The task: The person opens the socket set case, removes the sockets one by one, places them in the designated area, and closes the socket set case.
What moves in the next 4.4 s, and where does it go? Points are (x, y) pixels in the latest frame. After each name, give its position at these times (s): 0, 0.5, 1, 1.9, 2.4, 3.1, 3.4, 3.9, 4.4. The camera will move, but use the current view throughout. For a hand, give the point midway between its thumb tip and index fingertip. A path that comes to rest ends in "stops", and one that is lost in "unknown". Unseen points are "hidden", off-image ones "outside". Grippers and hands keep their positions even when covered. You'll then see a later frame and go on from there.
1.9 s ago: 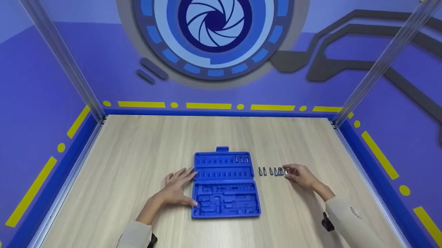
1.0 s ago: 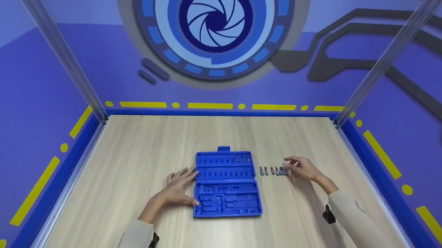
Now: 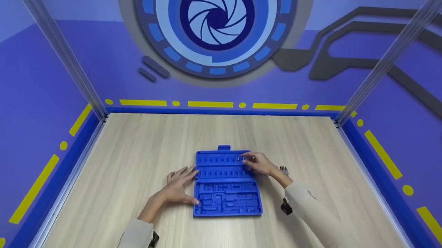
small metal bit socket: (239, 158) (239, 158) (239, 158) (239, 157) (239, 158) (244, 158) (250, 156) (268, 157) (286, 160)
right hand: (245, 161) (239, 159) (241, 159) (240, 162) (241, 162) (245, 160) (252, 158) (269, 158) (287, 161)

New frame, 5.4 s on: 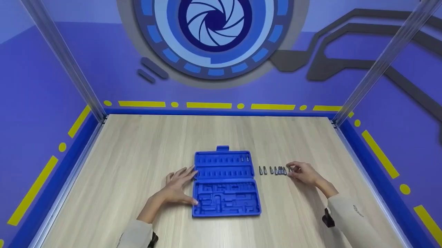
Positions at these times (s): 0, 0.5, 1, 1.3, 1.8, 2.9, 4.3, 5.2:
small metal bit socket: (242, 158) (242, 158) (242, 158) (242, 158) (242, 158) (243, 158) (243, 158) (253, 156)
right hand: (289, 172) (289, 173) (289, 173) (289, 171) (273, 166) (245, 160) (246, 162) (254, 156)

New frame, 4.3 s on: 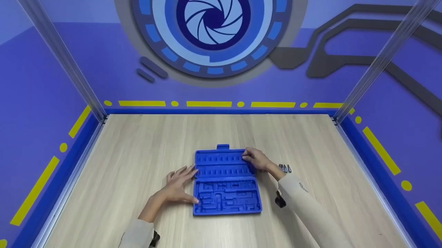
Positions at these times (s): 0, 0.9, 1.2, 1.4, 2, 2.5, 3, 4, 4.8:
small metal bit socket: (244, 156) (253, 154) (259, 155) (263, 156) (280, 156) (290, 158) (294, 162) (294, 168) (293, 168)
right hand: (246, 160) (255, 154) (259, 154) (264, 155) (281, 156) (291, 159) (295, 164) (293, 171) (292, 171)

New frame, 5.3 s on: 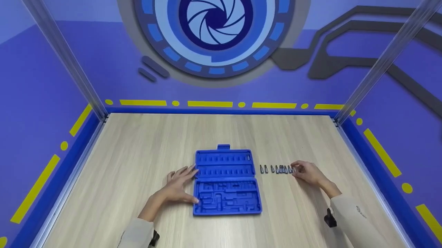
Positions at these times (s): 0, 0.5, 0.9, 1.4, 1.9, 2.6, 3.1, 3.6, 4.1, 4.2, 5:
right hand: (294, 172) (296, 168) (282, 160) (254, 158) (251, 159) (251, 158) (251, 158) (250, 160) (251, 156) (251, 156) (256, 156)

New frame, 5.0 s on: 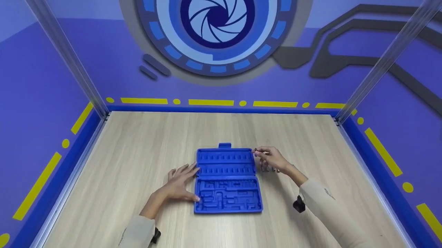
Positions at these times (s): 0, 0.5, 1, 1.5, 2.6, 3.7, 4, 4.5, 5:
small metal bit socket: (256, 151) (263, 152) (274, 153) (288, 156) (300, 167) (298, 169) stops
right hand: (257, 155) (266, 153) (276, 155) (289, 157) (301, 168) (300, 170) (297, 165) (275, 162) (258, 166)

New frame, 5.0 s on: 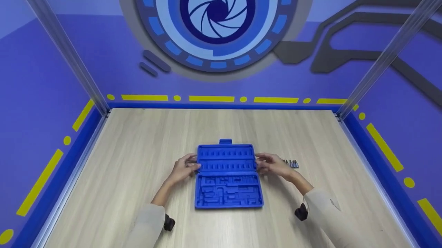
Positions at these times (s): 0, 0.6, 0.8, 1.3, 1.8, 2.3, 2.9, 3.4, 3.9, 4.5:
blue plastic socket case: (227, 176) (228, 175) (227, 174) (226, 168) (226, 164) (225, 171) (226, 173) (225, 172) (221, 168) (221, 166)
left hand: (202, 162) (200, 160) (200, 157) (202, 149) (199, 144) (203, 156) (211, 175) (211, 175) (210, 171) (210, 169)
right hand: (259, 162) (258, 158) (258, 155) (256, 147) (258, 142) (255, 153) (253, 177) (239, 167) (232, 171) (230, 170)

